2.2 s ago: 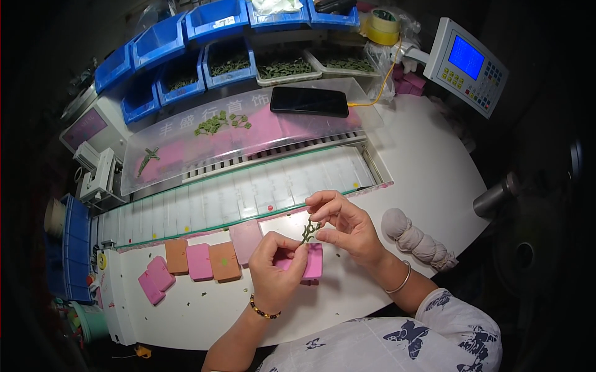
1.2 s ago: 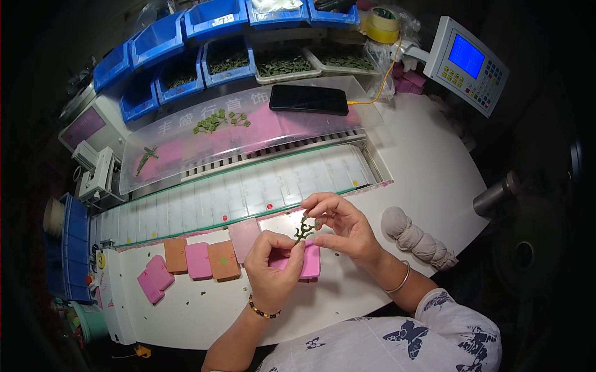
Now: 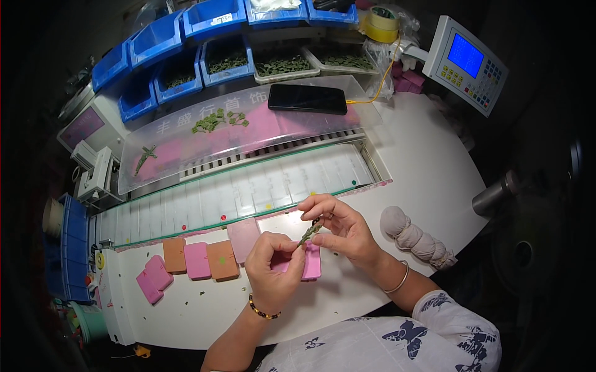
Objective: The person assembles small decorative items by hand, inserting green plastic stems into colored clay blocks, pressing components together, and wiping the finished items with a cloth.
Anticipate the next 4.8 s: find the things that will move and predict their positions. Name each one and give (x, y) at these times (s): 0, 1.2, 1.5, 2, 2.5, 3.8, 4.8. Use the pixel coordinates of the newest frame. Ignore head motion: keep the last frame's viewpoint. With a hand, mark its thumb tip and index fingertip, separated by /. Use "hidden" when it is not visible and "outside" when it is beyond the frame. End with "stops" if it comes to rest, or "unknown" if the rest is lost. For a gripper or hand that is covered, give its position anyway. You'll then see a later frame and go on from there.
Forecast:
right hand: (313, 241)/(308, 216) (316, 239)/(317, 224) (318, 236)/(314, 216) (339, 209)/(315, 208) (324, 213)/(307, 209) (318, 219)/(303, 211) (317, 225)/(305, 212)

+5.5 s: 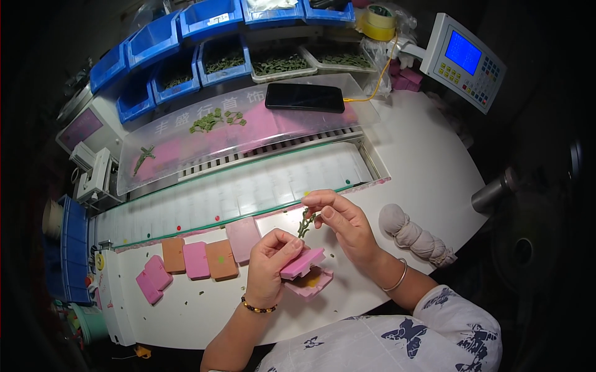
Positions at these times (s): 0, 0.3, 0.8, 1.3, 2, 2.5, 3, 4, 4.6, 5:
small green branched wax piece: (305, 223) (306, 223) (301, 223) (300, 223) (310, 220) (307, 222) (306, 223) (304, 227) (317, 227) (310, 229)
pink two-part rubber mold: (305, 272) (306, 272) (305, 272) (305, 273) (311, 270) (311, 269) (310, 269) (312, 268) (314, 281) (308, 277)
left hand: (296, 239)/(297, 244) (296, 240)/(297, 245) (292, 238)/(297, 245) (289, 236)/(294, 244) (303, 242)/(305, 239) (300, 241)/(304, 237) (300, 241)/(303, 240) (301, 242)/(304, 243) (303, 241)/(308, 256) (299, 241)/(307, 241)
right hand: (326, 209)/(305, 202) (323, 211)/(305, 203) (315, 220)/(300, 206) (316, 219)/(298, 210) (308, 232)/(304, 226) (309, 228)/(299, 225) (307, 234)/(303, 227) (306, 235)/(306, 230) (316, 239)/(313, 237) (314, 239)/(310, 234)

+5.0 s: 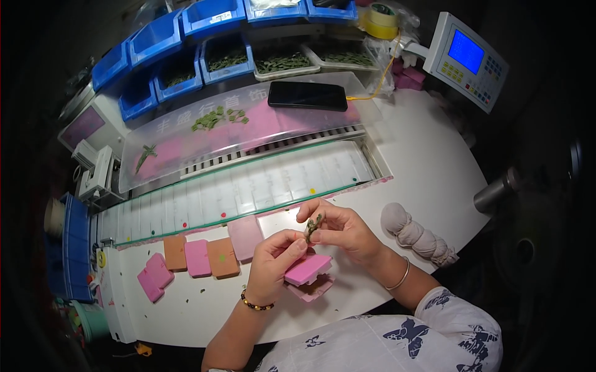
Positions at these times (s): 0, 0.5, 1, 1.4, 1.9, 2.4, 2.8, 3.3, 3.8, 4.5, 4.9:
small green branched wax piece: (312, 228) (314, 231) (309, 230) (307, 230) (309, 229) (310, 229) (308, 231) (304, 226) (217, 176) (177, 145) (177, 145)
pink two-part rubber mold: (309, 276) (309, 278) (310, 276) (310, 263) (311, 261) (311, 261) (311, 260) (309, 257) (234, 216) (283, 245) (286, 226)
left hand: (301, 240)/(309, 240) (302, 244)/(310, 244) (305, 247)/(308, 246) (304, 243)/(300, 244) (303, 242)/(299, 241) (303, 241)/(298, 243) (301, 243)/(296, 245) (299, 239)/(292, 242) (223, 185)/(224, 189) (270, 214)/(281, 214) (261, 204)/(294, 203)
right hand: (315, 238)/(311, 233) (316, 240)/(311, 237) (317, 236)/(302, 215) (318, 240)/(317, 223) (315, 242)/(315, 227) (314, 238)/(310, 218) (314, 235)/(309, 223) (314, 237)/(310, 224) (323, 221)/(324, 214) (297, 271)/(282, 261) (306, 255)/(292, 250)

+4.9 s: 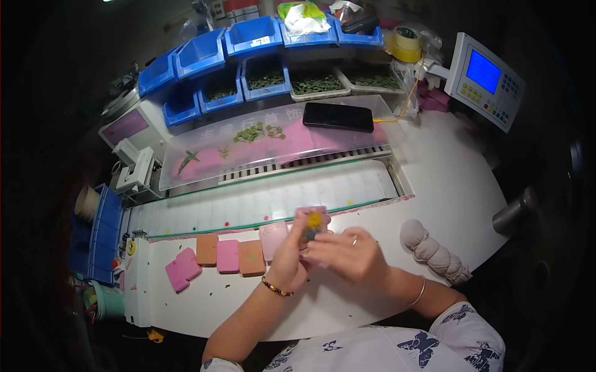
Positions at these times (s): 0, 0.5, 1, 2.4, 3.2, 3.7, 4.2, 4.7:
pink two-part rubber mold: (313, 232) (309, 242) (336, 259) (265, 238) (313, 235) (321, 235) (268, 214) (221, 198)
twisted grey cloth bundle: (434, 253) (420, 248) (420, 216) (335, 251) (411, 237) stops
left hand: (292, 211)/(321, 213) (279, 211)/(317, 215) (308, 221)/(341, 232) (247, 245)/(269, 213) (298, 231)/(307, 220) (311, 244)/(306, 223) (282, 227)/(263, 209) (233, 206)/(214, 198)
right hand: (328, 260)/(316, 252) (409, 259)/(416, 221) (410, 229)/(404, 197) (344, 265)/(309, 249) (352, 247)/(348, 214) (331, 251)/(337, 236) (305, 232)/(307, 215) (284, 266)/(266, 225)

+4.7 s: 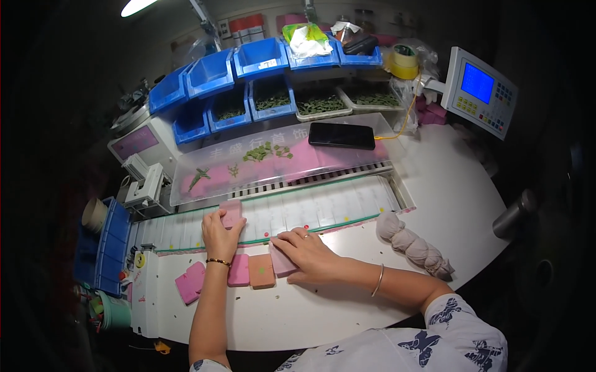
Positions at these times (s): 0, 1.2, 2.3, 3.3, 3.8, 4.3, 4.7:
pink two-part rubber mold: (231, 214) (186, 191) stops
pink two-part rubber mold: (282, 260) (334, 239) (308, 250) (318, 263) (331, 256) stops
small green branched wax piece: hidden (329, 253) (310, 257) (339, 220) (324, 238) stops
left hand: (242, 222)/(223, 214) (334, 276)/(335, 227) (293, 236)/(306, 244) (301, 232)/(316, 238) (325, 245)/(322, 242) (323, 248)/(321, 247) (323, 248)/(320, 248)
right hand: (292, 279)/(275, 239) (333, 271)/(324, 229) (314, 258)/(311, 237) (344, 208)/(346, 206) (338, 229)/(338, 222) (341, 237)/(341, 232) (339, 241)/(343, 237)

